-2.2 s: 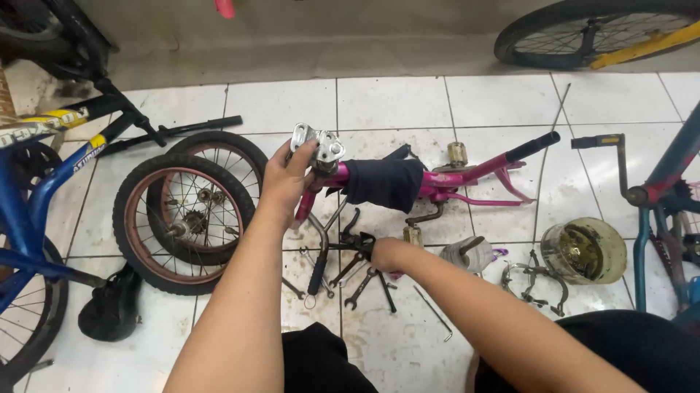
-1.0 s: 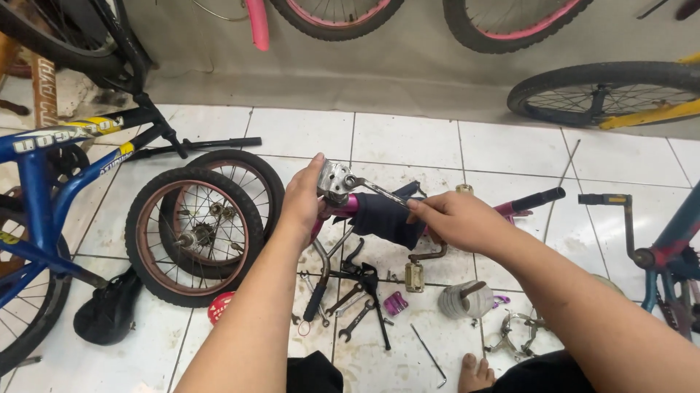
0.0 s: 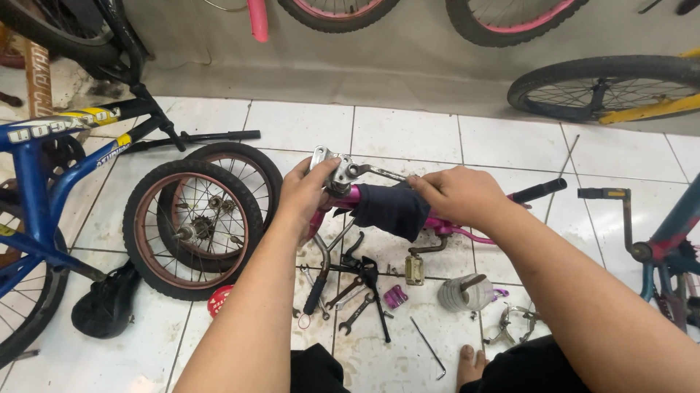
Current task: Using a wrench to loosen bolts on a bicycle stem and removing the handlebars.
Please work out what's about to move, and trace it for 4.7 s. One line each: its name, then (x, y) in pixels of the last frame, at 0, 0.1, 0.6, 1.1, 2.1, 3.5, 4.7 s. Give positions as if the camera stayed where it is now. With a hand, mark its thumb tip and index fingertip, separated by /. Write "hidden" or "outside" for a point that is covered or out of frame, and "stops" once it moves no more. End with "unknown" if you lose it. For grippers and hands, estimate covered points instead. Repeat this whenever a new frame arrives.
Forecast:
long offset ring wrench: (405, 179) (404, 178) (404, 171) (400, 176) (393, 199) (400, 184) (490, 172)
silver handlebar stem: (335, 170) (335, 170) (334, 173) (329, 179) (327, 181) (329, 185) (324, 178)
left hand: (343, 159)/(324, 160) (343, 161)/(323, 160) (327, 145)/(310, 157) (319, 144)/(326, 162) (334, 175)/(328, 175) (343, 170)/(330, 178) (352, 208)/(324, 161)
right hand: (416, 176)/(425, 197) (419, 174)/(427, 196) (412, 168)/(427, 186) (408, 171)/(414, 189) (397, 199)/(411, 220) (397, 179)/(404, 189) (479, 200)/(497, 205)

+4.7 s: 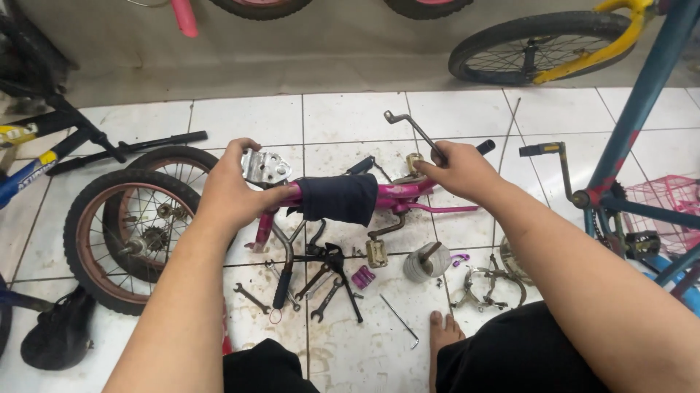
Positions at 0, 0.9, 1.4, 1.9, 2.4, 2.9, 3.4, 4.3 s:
long offset ring wrench: (427, 140) (312, 152) (305, 148) (327, 177) (331, 188) (329, 180) (335, 159) (308, 144)
pink bicycle frame: (366, 198) (380, 193) (384, 191) (367, 198) (373, 186) (372, 187) (372, 194) (387, 188)
left hand: (291, 195)/(255, 149) (295, 192)/(259, 159) (296, 234)/(254, 206) (286, 218)/(279, 221) (281, 217)/(278, 220) (282, 218)/(281, 221) (280, 217)/(281, 220) (282, 211)/(281, 218)
right hand: (420, 169)/(438, 171) (291, 180)/(313, 184) (289, 171)/(310, 186) (336, 184)/(346, 203) (329, 197)/(345, 209) (333, 185)/(351, 206) (339, 163)/(363, 173) (270, 181)/(286, 160)

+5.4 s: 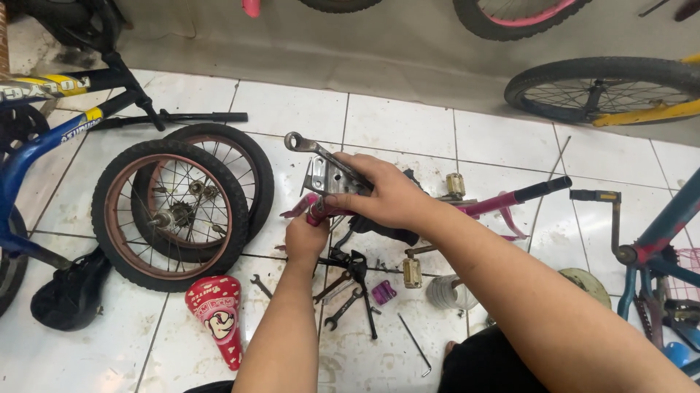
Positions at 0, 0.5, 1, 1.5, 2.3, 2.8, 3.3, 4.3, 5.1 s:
long offset ring wrench: (341, 167) (339, 183) (417, 172) (413, 193) (403, 201) (413, 177) (380, 144) (384, 173) (353, 169)
pink bicycle frame: (413, 225) (415, 224) (419, 215) (413, 218) (400, 211) (419, 215) (413, 214) (412, 221) (410, 226)
right hand: (329, 201)/(334, 157) (327, 202)/(330, 153) (418, 181)/(409, 180) (417, 197)/(409, 193) (407, 212)/(406, 207) (419, 182)/(409, 171) (377, 146)/(370, 142) (353, 188)/(355, 164) (340, 205)/(341, 160)

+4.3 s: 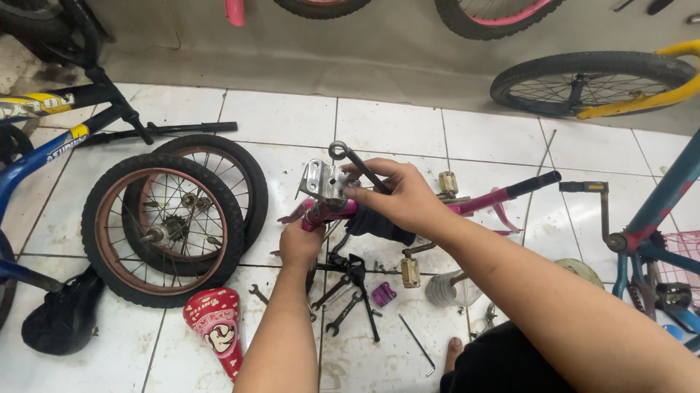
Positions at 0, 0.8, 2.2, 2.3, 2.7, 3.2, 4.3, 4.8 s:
long offset ring wrench: (374, 179) (342, 176) (341, 177) (341, 177) (345, 179) (344, 188) (339, 189) (359, 185)
pink bicycle frame: (405, 224) (403, 228) (404, 229) (403, 230) (405, 229) (403, 232) (414, 208) (402, 226)
right hand: (344, 196)/(344, 171) (331, 214)/(330, 168) (320, 209)/(330, 168) (321, 210)/(329, 167) (324, 209)/(328, 168) (326, 210)/(324, 167) (322, 204)/(332, 167) (336, 209)/(340, 159)

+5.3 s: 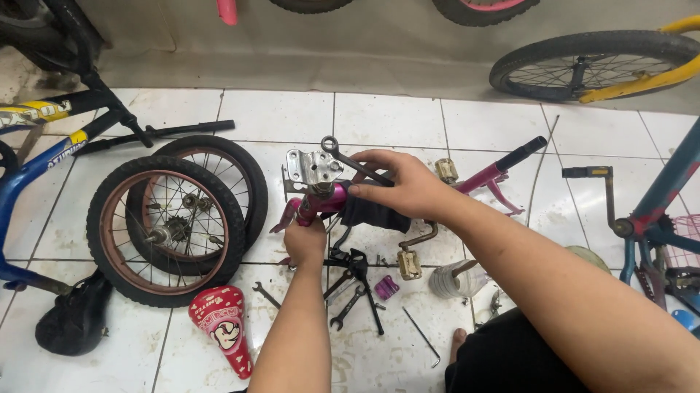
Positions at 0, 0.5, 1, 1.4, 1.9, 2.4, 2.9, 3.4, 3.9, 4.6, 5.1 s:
long offset ring wrench: (370, 174) (373, 172) (384, 169) (396, 166) (386, 177) (387, 214) (391, 218) (364, 233) (344, 229) (272, 134) (316, 95)
right hand: (351, 191)/(350, 161) (356, 185)/(353, 158) (380, 170)/(368, 164) (395, 160)/(386, 169) (378, 167)/(371, 166) (367, 183)/(349, 178) (373, 181)/(347, 170) (367, 224)/(337, 171) (349, 204)/(339, 176) (311, 157)/(317, 146) (320, 142)/(336, 137)

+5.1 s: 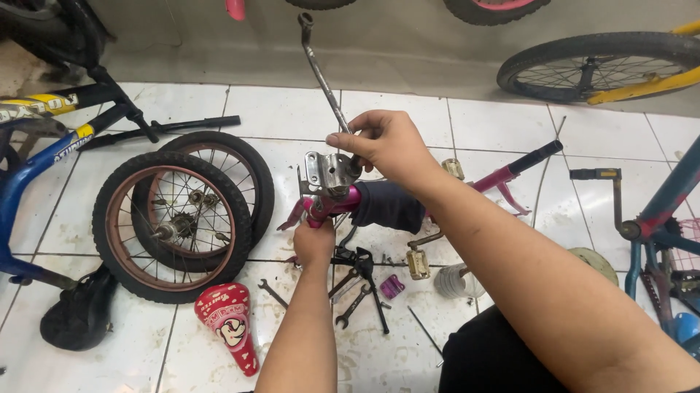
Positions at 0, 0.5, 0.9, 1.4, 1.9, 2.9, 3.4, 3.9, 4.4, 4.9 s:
long offset ring wrench: (329, 94) (359, 98) (378, 113) (383, 118) (404, 145) (421, 167) (419, 169) (411, 213) (382, 237) (354, 245)
pink bicycle frame: (409, 207) (407, 208) (408, 208) (410, 209) (414, 208) (414, 209) (411, 210) (410, 207) (420, 195) (417, 200)
right hand: (332, 142)/(347, 137) (342, 121)/(356, 130) (343, 128)/(376, 118) (353, 136)/(360, 138) (368, 148)/(384, 149) (370, 164)/(373, 171) (365, 162)/(368, 168) (371, 168)/(371, 190) (362, 161)/(361, 183) (357, 161)/(352, 179)

